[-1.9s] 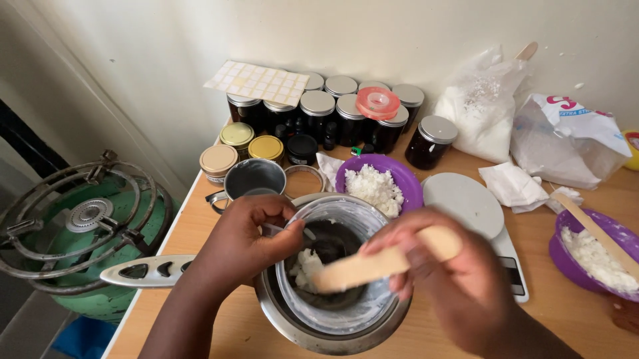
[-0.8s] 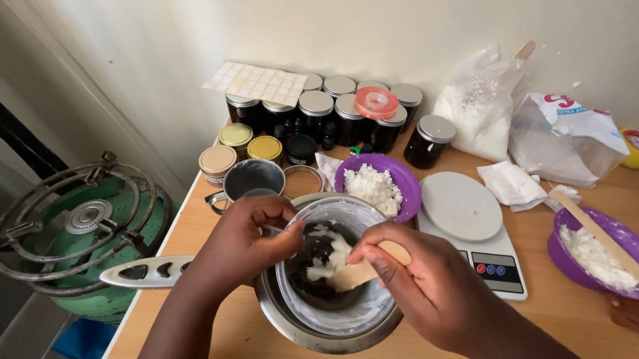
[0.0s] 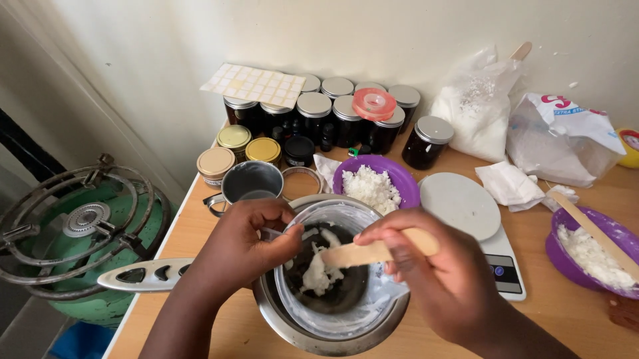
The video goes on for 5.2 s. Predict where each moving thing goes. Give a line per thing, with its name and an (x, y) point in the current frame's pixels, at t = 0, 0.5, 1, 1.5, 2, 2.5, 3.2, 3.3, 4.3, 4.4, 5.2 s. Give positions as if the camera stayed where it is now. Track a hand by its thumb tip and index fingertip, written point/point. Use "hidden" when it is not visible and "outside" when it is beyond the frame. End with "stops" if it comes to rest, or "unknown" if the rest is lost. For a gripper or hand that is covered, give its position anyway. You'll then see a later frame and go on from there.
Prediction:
wooden stirring stick: (377, 250) (366, 278) (368, 270) (363, 271) (362, 258) (378, 245) (360, 247) (363, 244) (359, 281) (352, 291) (388, 246)
right hand: (388, 239)/(367, 240) (376, 281)/(351, 273) (376, 274)/(354, 273) (368, 277)/(350, 279) (368, 256)/(346, 261) (389, 237)/(371, 244) (379, 221)/(368, 229) (387, 219)/(372, 226) (373, 273)/(355, 275) (351, 286)/(340, 287) (396, 258)/(376, 246)

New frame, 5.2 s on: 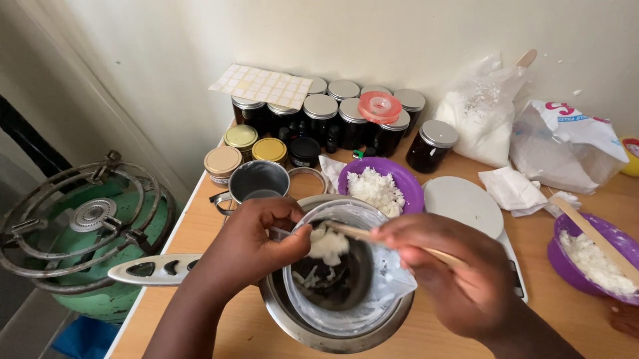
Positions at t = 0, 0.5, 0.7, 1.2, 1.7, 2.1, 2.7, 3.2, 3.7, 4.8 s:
wooden stirring stick: (395, 244) (365, 264) (366, 272) (359, 243) (370, 251) (404, 238) (377, 264) (353, 259) (369, 275) (379, 248)
right hand: (404, 256)/(384, 244) (380, 247)/(361, 258) (367, 268)/(357, 273) (372, 248)/(350, 241) (390, 238)/(370, 241) (418, 229)/(397, 232) (372, 262)/(363, 259) (361, 262)/(342, 256) (371, 262)/(355, 265) (382, 242)/(362, 238)

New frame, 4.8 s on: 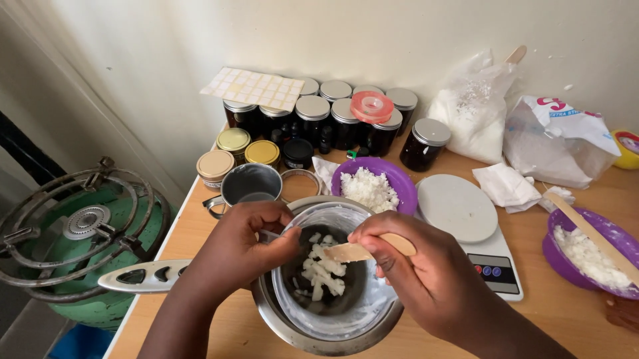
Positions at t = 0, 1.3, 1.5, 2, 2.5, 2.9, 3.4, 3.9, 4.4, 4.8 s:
wooden stirring stick: (368, 249) (379, 251) (377, 249) (369, 259) (367, 265) (367, 261) (369, 244) (345, 271) (365, 272) (366, 256)
right hand: (371, 244)/(352, 240) (369, 252)/(376, 258) (364, 250)/(377, 258) (345, 266)/(360, 265) (344, 268)/(360, 275) (369, 259)/(363, 265) (359, 244)/(371, 250) (342, 268)/(352, 275) (358, 259)/(361, 267) (347, 256)/(353, 262)

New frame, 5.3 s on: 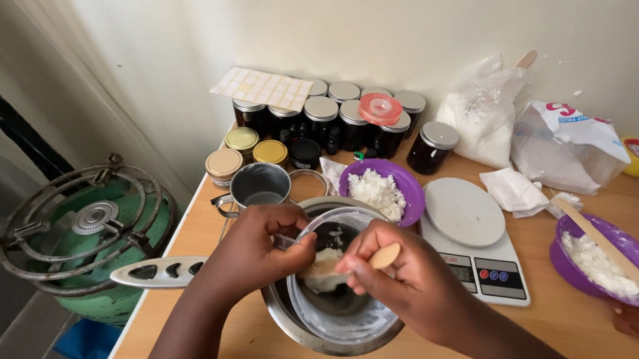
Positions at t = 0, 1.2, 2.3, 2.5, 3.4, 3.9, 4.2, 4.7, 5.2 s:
wooden stirring stick: (351, 263) (377, 250) (370, 260) (367, 255) (386, 244) (380, 244) (375, 247) (373, 257) (356, 280)
right hand: (354, 263)/(359, 271) (380, 258)/(386, 265) (364, 265)/(381, 263) (360, 258)/(379, 259) (380, 242)/(391, 249) (368, 242)/(388, 247) (362, 247)/(382, 253) (348, 263)/(368, 263) (342, 281)/(360, 281)

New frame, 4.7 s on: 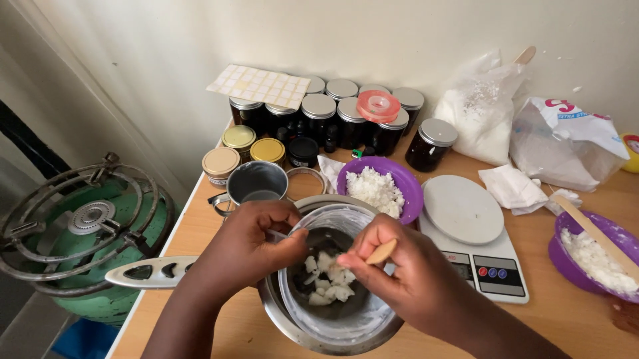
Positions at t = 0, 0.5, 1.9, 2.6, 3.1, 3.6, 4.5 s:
wooden stirring stick: (371, 256) (354, 279) (361, 268) (358, 272) (376, 257) (365, 247) (365, 241)
right hand: (346, 262)/(366, 262) (340, 280)/(359, 281) (358, 260)/(371, 267) (347, 272)/(363, 274) (364, 252)/(380, 259) (358, 255)/(375, 260) (362, 248)/(371, 249)

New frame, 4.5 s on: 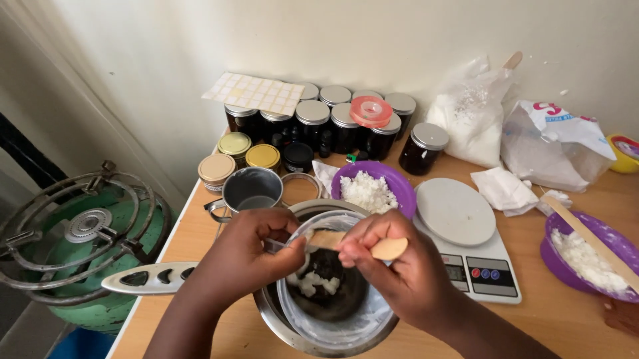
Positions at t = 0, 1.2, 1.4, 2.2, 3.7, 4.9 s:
wooden stirring stick: (356, 243) (362, 248) (370, 249) (379, 250) (362, 286) (355, 287)
right hand: (353, 251)/(363, 251) (349, 252)/(362, 258) (365, 248)/(369, 254) (378, 245)/(384, 256) (354, 305)/(380, 304) (344, 293)/(365, 296)

